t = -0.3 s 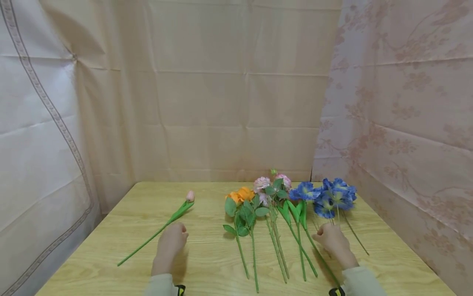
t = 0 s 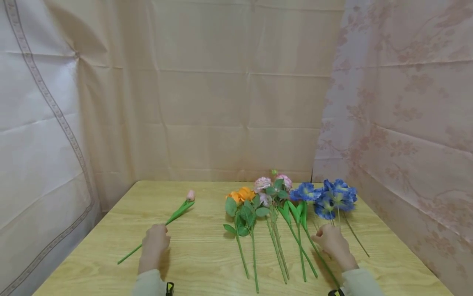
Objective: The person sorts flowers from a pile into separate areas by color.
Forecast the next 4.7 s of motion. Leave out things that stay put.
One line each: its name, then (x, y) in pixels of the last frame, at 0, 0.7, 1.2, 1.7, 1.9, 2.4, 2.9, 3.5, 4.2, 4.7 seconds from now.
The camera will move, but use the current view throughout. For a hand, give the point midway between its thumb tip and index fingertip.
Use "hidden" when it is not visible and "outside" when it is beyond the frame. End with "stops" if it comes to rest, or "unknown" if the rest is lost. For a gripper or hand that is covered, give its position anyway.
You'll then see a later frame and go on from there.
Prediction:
pink tulip with green stem: (169, 220) (169, 220) (169, 220) (169, 220) (169, 220) (173, 224) (172, 223) (182, 205) (222, 200) (264, 212)
right hand: (315, 241) (314, 244) (313, 245) (312, 245) (311, 245) (311, 245) (310, 246) (306, 245) (290, 243) (267, 250)

